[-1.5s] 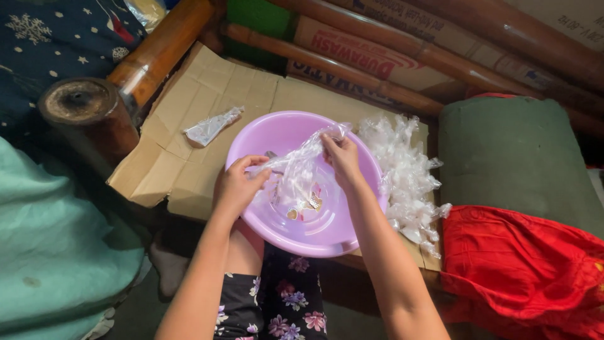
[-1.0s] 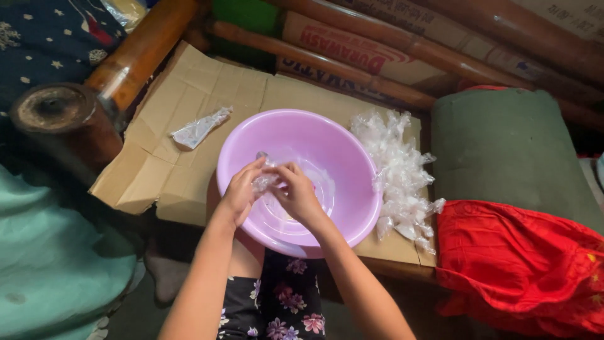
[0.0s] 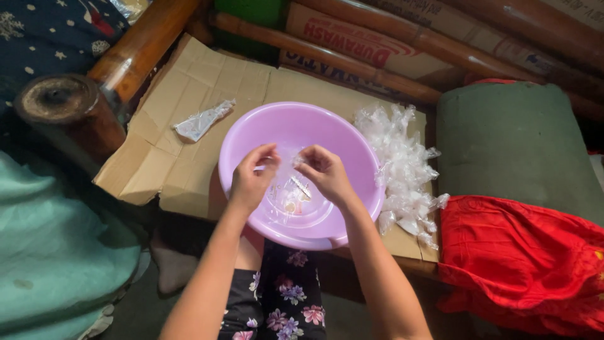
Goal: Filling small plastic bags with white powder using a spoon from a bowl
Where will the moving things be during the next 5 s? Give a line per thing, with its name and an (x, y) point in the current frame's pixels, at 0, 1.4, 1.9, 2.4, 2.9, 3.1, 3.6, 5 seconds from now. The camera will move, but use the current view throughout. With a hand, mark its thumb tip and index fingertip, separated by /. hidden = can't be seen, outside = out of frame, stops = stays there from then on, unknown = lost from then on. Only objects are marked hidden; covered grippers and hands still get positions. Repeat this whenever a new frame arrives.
purple plastic basin: (302, 176) (302, 176) (302, 176) (302, 176) (303, 156) (304, 158) (294, 176) (294, 176)
metal spoon: (296, 183) (278, 170) (280, 169) (315, 175) (339, 176) (338, 179) (285, 171) (315, 161)
small clear plastic bag: (286, 173) (213, 168) (173, 155) (222, 214) (266, 152) (272, 154) (219, 217) (208, 176)
left hand: (278, 159)/(276, 150) (195, 156)/(194, 159) (140, 150)/(137, 152) (239, 230)/(235, 224) (304, 159)/(301, 157) (309, 166)/(305, 164) (265, 231)/(264, 229) (266, 164)/(265, 162)
right hand: (294, 167)/(298, 156) (287, 180)/(289, 177) (287, 178)/(292, 176) (337, 174)/(324, 174) (352, 169)/(350, 169) (351, 174)/(346, 177) (300, 180)/(290, 171) (333, 158)/(332, 164)

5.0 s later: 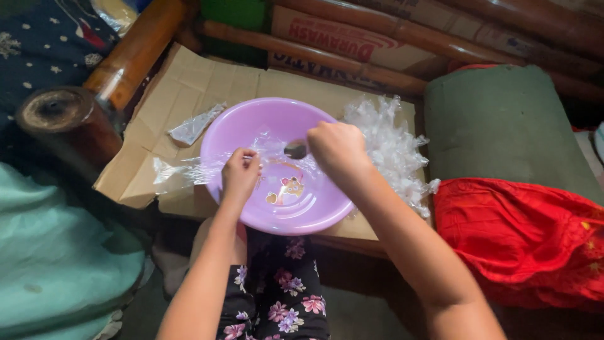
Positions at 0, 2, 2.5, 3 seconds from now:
metal spoon: (301, 148) (280, 191) stops
small clear plastic bag: (203, 171) (201, 160) stops
left hand: (257, 157)/(257, 155) (254, 171)/(254, 171) (257, 170)/(255, 168) (258, 166)/(257, 165)
right hand: (319, 146)/(319, 151) (456, 318)/(441, 309) unknown

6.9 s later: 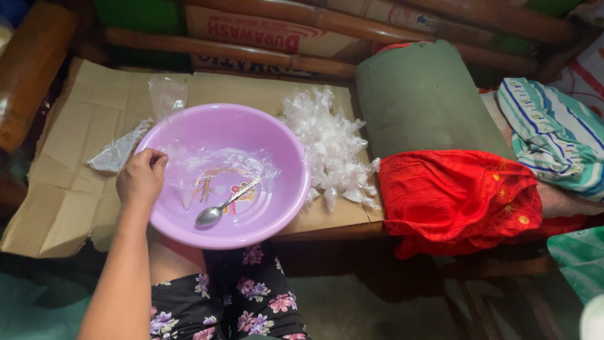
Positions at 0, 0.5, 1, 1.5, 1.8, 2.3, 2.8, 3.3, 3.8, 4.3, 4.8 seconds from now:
metal spoon: (226, 205) (226, 205) (226, 205) (226, 205) (226, 205) (226, 205) (226, 205) (226, 205) (227, 178) (228, 156) (214, 197)
pale green plate: hidden (410, 187) (263, 160) (198, 144) (229, 117) (166, 77) (159, 104) stops
small clear plastic bag: (170, 127) (171, 135) (208, 143) (144, 135) (190, 179) (191, 182) (193, 186) (195, 190) (138, 145) (130, 158) (142, 167)
left hand: (164, 160)/(161, 160) (166, 161)/(163, 161) (206, 166)/(206, 165) (185, 157)/(186, 155) (188, 179)/(191, 178) (194, 192)/(194, 194) (193, 196)/(193, 194) (178, 189)/(179, 184) (122, 142)/(121, 123) (106, 157)/(106, 141) (125, 168)/(125, 153)

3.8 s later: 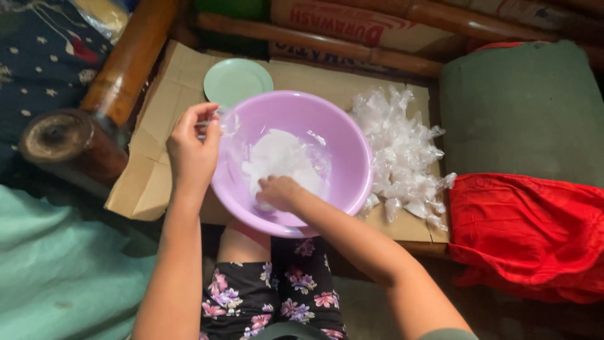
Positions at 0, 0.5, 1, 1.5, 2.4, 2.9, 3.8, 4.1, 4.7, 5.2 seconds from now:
metal spoon: (291, 171) (302, 147) (278, 183) (278, 182) (304, 159) (364, 140) (298, 204) (287, 202) stops
small clear plastic bag: (226, 127) (217, 139) (225, 148) (223, 135) (240, 150) (315, 165) (266, 132) (276, 135) (316, 140) (302, 151)
left hand: (214, 123)/(215, 106) (198, 135)/(200, 121) (211, 147)/(213, 133) (210, 133)/(210, 114) (230, 145)/(229, 128) (310, 153)/(317, 142) (260, 125)/(258, 108) (272, 129)/(258, 104) (288, 162)/(280, 157) (284, 144)/(293, 136)
right hand: (278, 198)/(261, 198) (284, 132)/(284, 124) (285, 133)/(273, 120) (309, 186)/(307, 176) (330, 139)/(322, 143) (393, 121)/(384, 125) (303, 201)/(297, 186) (270, 147)/(272, 122) (326, 119)/(327, 117) (306, 175)/(307, 177)

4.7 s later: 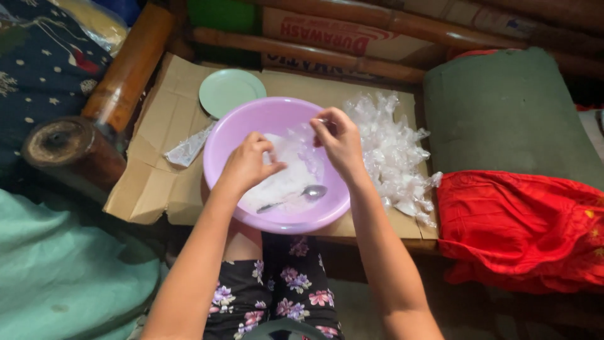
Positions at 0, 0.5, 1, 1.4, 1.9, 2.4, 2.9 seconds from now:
small clear plastic bag: (304, 142) (291, 153) (274, 162) (273, 168) (278, 171) (280, 167) (287, 189)
left hand: (278, 164)/(270, 160) (273, 146)/(281, 138) (273, 160)/(272, 151) (271, 160)/(272, 151) (273, 167)/(275, 156) (275, 168)/(272, 146) (200, 114)/(198, 114)
right hand: (311, 121)/(313, 120) (296, 176)/(297, 177) (282, 157)/(285, 145) (272, 174)/(278, 167) (281, 165)/(283, 161) (284, 161)/(283, 159) (286, 176)/(286, 178)

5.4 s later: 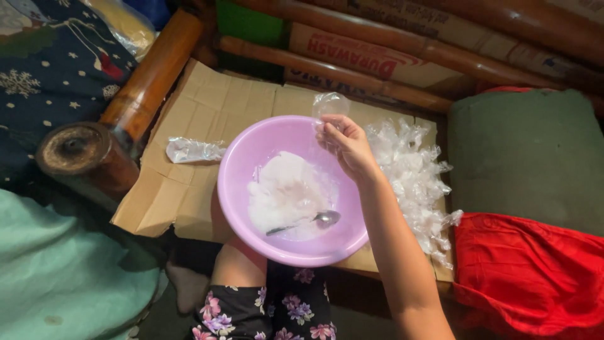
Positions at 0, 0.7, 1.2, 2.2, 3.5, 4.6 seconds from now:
metal spoon: (306, 223) (306, 223) (306, 223) (307, 219) (363, 170) (345, 157)
small clear plastic bag: (329, 113) (303, 150) (285, 145) (232, 154) (292, 172) (276, 170)
right hand: (326, 124)/(324, 118) (290, 152)/(288, 145) (283, 141)/(288, 135) (286, 223)/(281, 220) (401, 159)/(388, 161) (358, 146)/(356, 145)

